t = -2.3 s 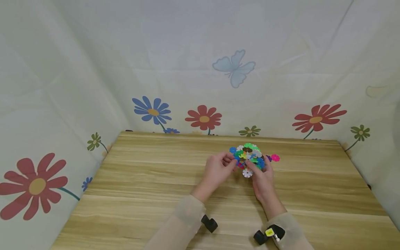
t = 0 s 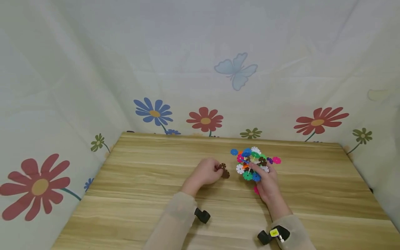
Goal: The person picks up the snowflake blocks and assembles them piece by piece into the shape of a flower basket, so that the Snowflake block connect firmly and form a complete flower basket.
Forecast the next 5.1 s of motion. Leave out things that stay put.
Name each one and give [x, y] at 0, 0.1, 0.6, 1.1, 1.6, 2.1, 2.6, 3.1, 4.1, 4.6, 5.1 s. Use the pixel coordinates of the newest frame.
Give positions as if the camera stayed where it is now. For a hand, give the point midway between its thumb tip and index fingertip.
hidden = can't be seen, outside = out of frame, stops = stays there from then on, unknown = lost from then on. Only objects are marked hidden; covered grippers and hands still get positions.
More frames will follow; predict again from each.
multicolored snowflake block basket: [252, 165] [252, 165] [250, 166] [250, 167] [250, 169] [250, 167] [240, 165] [215, 162] [191, 154] stops
blue snowflake block: [247, 153] [246, 153] [244, 154] [243, 156] [242, 157] [241, 155] [233, 153] [209, 151] [193, 147] [185, 145] [185, 145]
brown snowflake block: [223, 166] [222, 165] [236, 161] [238, 162] [238, 163] [236, 161] [228, 159] [205, 155] [188, 151] [179, 149] [179, 149]
left hand: [216, 171] [217, 168] [228, 165] [230, 166] [231, 168] [232, 165] [224, 158] [200, 153] [187, 144] [226, 171] [224, 173]
right hand: [247, 158] [246, 159] [245, 159] [245, 160] [243, 160] [246, 160] [241, 163] [230, 166] [260, 165] [258, 168] [255, 172]

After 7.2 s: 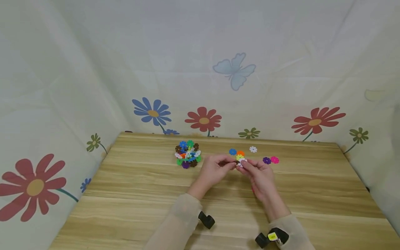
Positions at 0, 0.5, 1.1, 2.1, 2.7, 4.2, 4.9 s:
brown snowflake block: [236, 163] [233, 163] [228, 164] [227, 164] hidden [224, 173] [224, 173]
white snowflake block: [241, 163] [238, 163] [234, 164] [234, 165] [235, 166] [229, 168] [228, 170]
pink snowflake block: [257, 189] [257, 189] [257, 189] [251, 167] [242, 165] [233, 164] [234, 166]
right hand: [239, 161] [236, 163] [248, 177] [246, 165] [238, 164] [269, 156] [267, 162]

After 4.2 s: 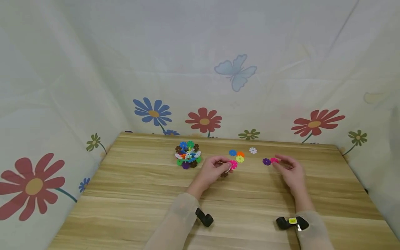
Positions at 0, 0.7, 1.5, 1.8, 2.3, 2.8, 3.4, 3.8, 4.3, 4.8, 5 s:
pink snowflake block: [274, 160] [274, 166] [251, 163] [245, 163] [242, 163] [242, 164] [242, 165] [241, 165] [239, 165] stops
left hand: [227, 163] [228, 164] [228, 161] [229, 159] [229, 160] [230, 161] stops
right hand: [268, 157] [267, 163] [245, 163] [241, 164] [239, 164] [240, 165] [240, 166] [238, 165] [256, 161] [258, 165] [258, 165]

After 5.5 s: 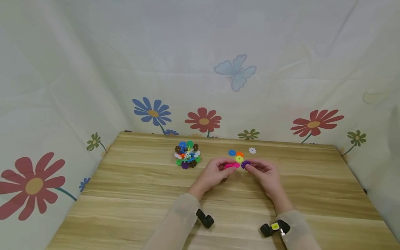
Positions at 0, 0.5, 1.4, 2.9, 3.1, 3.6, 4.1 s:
pink snowflake block: [228, 167] [229, 167] [229, 169] [221, 174] stops
pink snowflake block: [236, 165] [236, 167] [236, 169] [224, 169] stops
purple snowflake block: [246, 165] [244, 165] [243, 167] [230, 162] stops
yellow snowflake block: [239, 159] [239, 159] [239, 159] [239, 159] [239, 159] [239, 159] [239, 167]
left hand: [232, 165] [234, 166] [233, 168] [224, 159] stops
right hand: [242, 163] [241, 165] [239, 166] [237, 153] [238, 154] [236, 159] [238, 167]

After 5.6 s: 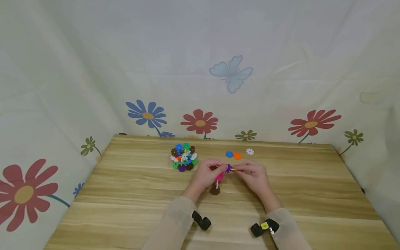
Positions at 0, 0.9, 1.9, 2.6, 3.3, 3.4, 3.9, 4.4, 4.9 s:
brown snowflake block: [215, 191] [218, 194] [215, 191] [215, 192] [214, 192] [214, 192] [214, 192] [230, 197] [230, 198]
white snowflake block: [217, 185] [218, 187] [214, 185] [214, 185] [214, 185] [213, 186] [213, 186] [225, 193] [225, 194]
pink snowflake block: [219, 178] [218, 180] [216, 180] [216, 179] [215, 180] [215, 180] [215, 181] [220, 187] [219, 189]
pink snowflake block: [223, 174] hidden hidden hidden hidden hidden hidden [220, 181] [218, 182]
purple snowflake block: [227, 168] [223, 167] [220, 166] [220, 165] [219, 165] [219, 166] [219, 166] [221, 175] [219, 175]
yellow snowflake block: [233, 169] [231, 168] [229, 166] [227, 165] [227, 165] [227, 166] [228, 168] [226, 169] [223, 169]
orange snowflake block: [238, 156] [238, 156] [237, 156] [239, 164] [234, 165] [234, 166] [233, 167] [229, 164] [227, 165]
right hand: [229, 168] [227, 166] [232, 154] [233, 163] [230, 163] [229, 163] [228, 165] [228, 163] [237, 155]

